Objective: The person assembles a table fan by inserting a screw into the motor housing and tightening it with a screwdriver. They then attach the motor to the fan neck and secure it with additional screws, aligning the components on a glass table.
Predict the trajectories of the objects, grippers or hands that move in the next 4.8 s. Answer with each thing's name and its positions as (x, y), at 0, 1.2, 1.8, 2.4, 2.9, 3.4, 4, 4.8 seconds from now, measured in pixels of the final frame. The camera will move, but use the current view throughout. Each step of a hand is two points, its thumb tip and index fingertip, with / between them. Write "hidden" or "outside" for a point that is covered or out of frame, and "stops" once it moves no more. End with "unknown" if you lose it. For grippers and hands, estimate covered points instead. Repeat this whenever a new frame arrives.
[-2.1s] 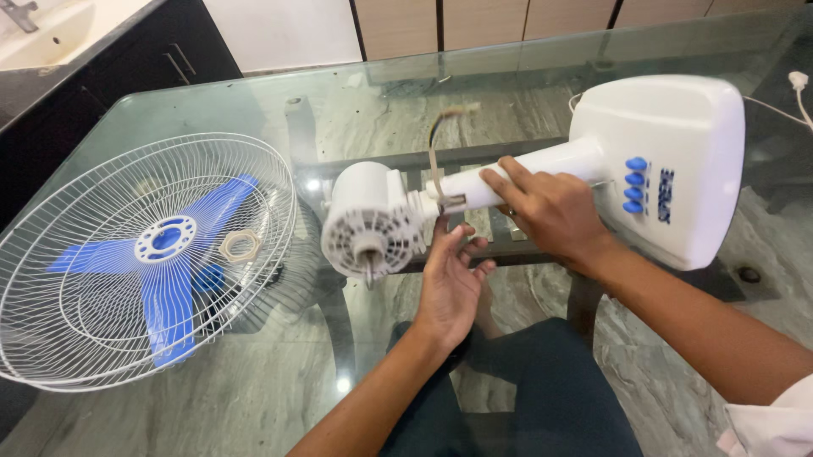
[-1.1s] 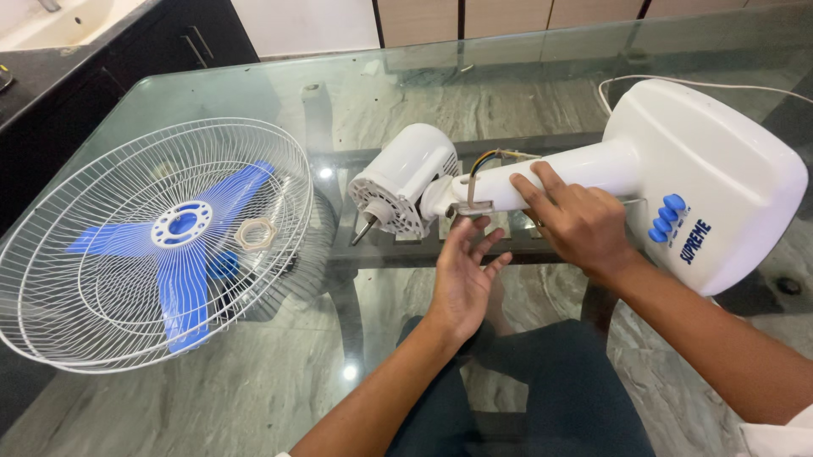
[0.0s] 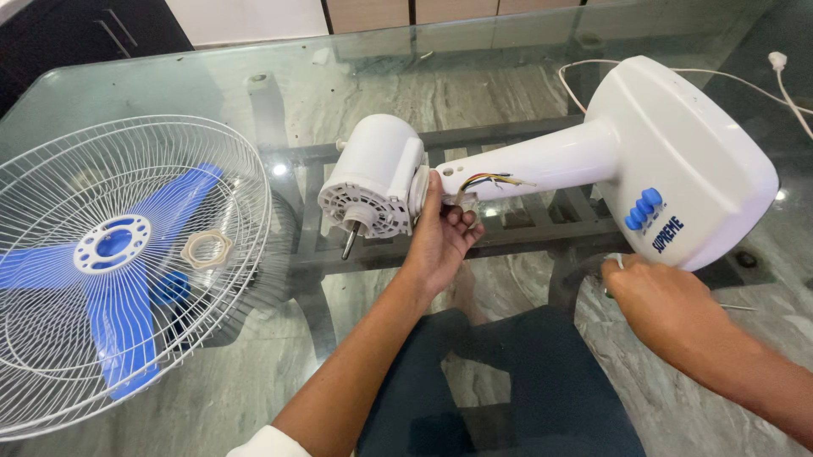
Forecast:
screw with white wing knob: (615, 260) (460, 156) (458, 161) (454, 168) (459, 167) stops
green-handled screwdriver: (705, 305) (492, 153) (489, 158) (484, 169) (481, 167) (480, 158) (485, 169) (483, 164)
right hand: (642, 289)/(629, 280) (464, 168)/(450, 133) (464, 167)/(456, 156) (477, 187)/(443, 168) (472, 178)/(454, 169) (453, 178)/(473, 166) (475, 183)/(440, 173) (468, 181)/(457, 166)

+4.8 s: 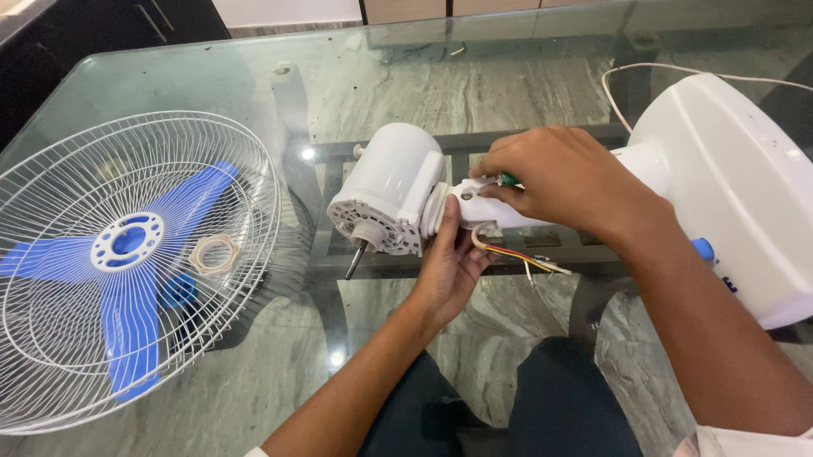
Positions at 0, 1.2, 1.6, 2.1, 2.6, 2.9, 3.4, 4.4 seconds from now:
right hand: (493, 198)/(482, 181) (513, 182)/(448, 168) (524, 178)/(459, 155) (521, 179)/(464, 156) (525, 181)/(455, 164) (524, 180)/(469, 159) (528, 179)/(469, 159) (519, 181)/(449, 152)

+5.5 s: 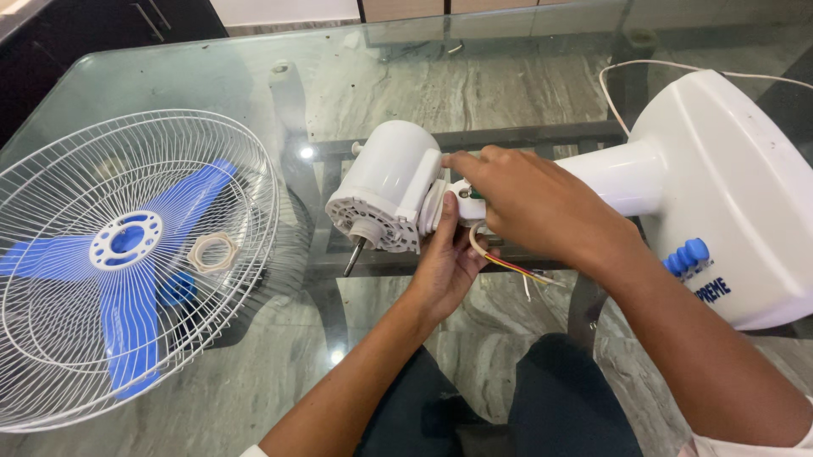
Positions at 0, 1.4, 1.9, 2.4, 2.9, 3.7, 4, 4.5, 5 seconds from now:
green-handled screwdriver: (479, 194) (505, 181) (509, 182) (510, 187) (492, 185) (487, 206) (499, 181) (492, 183) (506, 189)
right hand: (495, 202)/(450, 155) (496, 196)/(463, 181) (501, 199)/(462, 187) (463, 194)/(482, 189) (469, 209)/(460, 181) (466, 205)/(476, 197) (481, 210)/(454, 177) (467, 215)/(449, 185) (456, 194)/(472, 189)

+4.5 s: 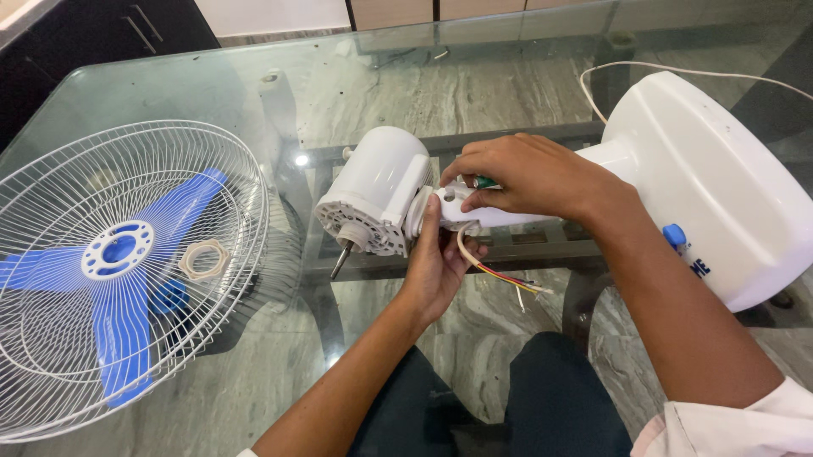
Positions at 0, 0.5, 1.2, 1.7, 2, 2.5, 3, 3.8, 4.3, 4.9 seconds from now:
white table fan body with motor and base: (597, 171) (598, 177) (592, 176) (579, 188) (581, 189) (594, 175) (583, 183) (593, 174) (575, 189) (574, 187)
green-handled screwdriver: (486, 182) (500, 188) (518, 171) (530, 157) (539, 149) (544, 188) hidden hidden (503, 150) (552, 104)
left hand: (428, 200)/(463, 218) (432, 198)/(467, 210) (441, 195)/(480, 203) (439, 191)/(477, 208) (439, 193)/(477, 209) (438, 193)/(477, 198) (437, 190)/(476, 209) (427, 191)/(474, 217) (435, 191)/(475, 203) (434, 192)/(475, 206)
right hand: (462, 213)/(444, 184) (451, 194)/(467, 189) (456, 183)/(473, 176) (479, 202)/(467, 176) (466, 199)/(484, 174) (465, 192)/(487, 183) (443, 187)/(482, 179) (459, 173)/(487, 172) (449, 181)/(500, 164) (486, 212)/(464, 176)

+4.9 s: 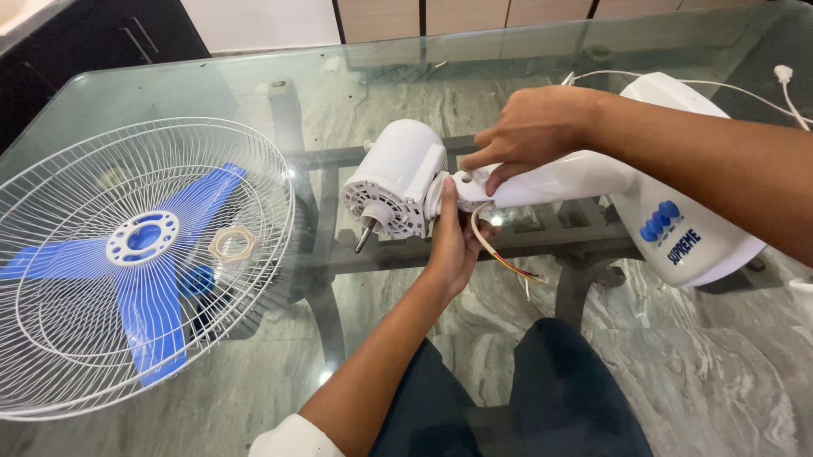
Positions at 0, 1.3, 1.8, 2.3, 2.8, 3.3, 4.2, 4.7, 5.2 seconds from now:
white table fan body with motor and base: (572, 175) (572, 192) (583, 167) (591, 148) (594, 152) (588, 149) (579, 149) (580, 156) (572, 158)
green-handled screwdriver: (553, 99) (572, 155) (589, 140) (585, 144) (583, 154) (579, 155) hidden hidden (614, 117)
left hand: (443, 183)/(480, 196) (436, 188)/(476, 206) (479, 201)/(486, 234) (408, 161)/(361, 131) (407, 176)/(364, 154) (404, 178)/(364, 162) stops
right hand: (493, 199)/(471, 167) (472, 216)/(511, 178) (524, 202)/(495, 160) (508, 194)/(522, 164) (511, 196)/(521, 169) (512, 192)/(518, 167) (471, 162)/(502, 169) (476, 176)/(499, 156) (523, 202)/(541, 148)

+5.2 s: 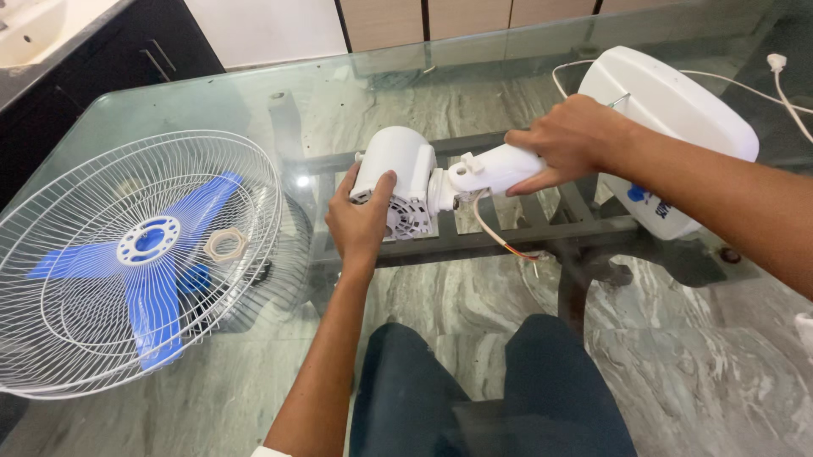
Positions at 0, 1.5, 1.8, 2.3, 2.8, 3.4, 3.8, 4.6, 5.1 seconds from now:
green-handled screwdriver: (600, 110) hidden (495, 144) (509, 87) (561, 97) (608, 107) (616, 110) (574, 98) (551, 95)
left hand: (391, 176)/(359, 165) (384, 178)/(356, 171) (388, 176)/(357, 167) (390, 179)/(358, 168) (393, 178)/(364, 171) (415, 196)/(362, 165) (428, 197)/(359, 179) (426, 199)/(369, 173) (423, 207)/(372, 172)
right hand: (514, 197)/(531, 145) (468, 177)/(459, 165) (477, 178)/(451, 172) (488, 163)/(464, 165) (501, 166)/(465, 158) (522, 201)/(531, 147) (521, 199)/(541, 148) (495, 175)/(474, 146) (478, 171)/(502, 154)

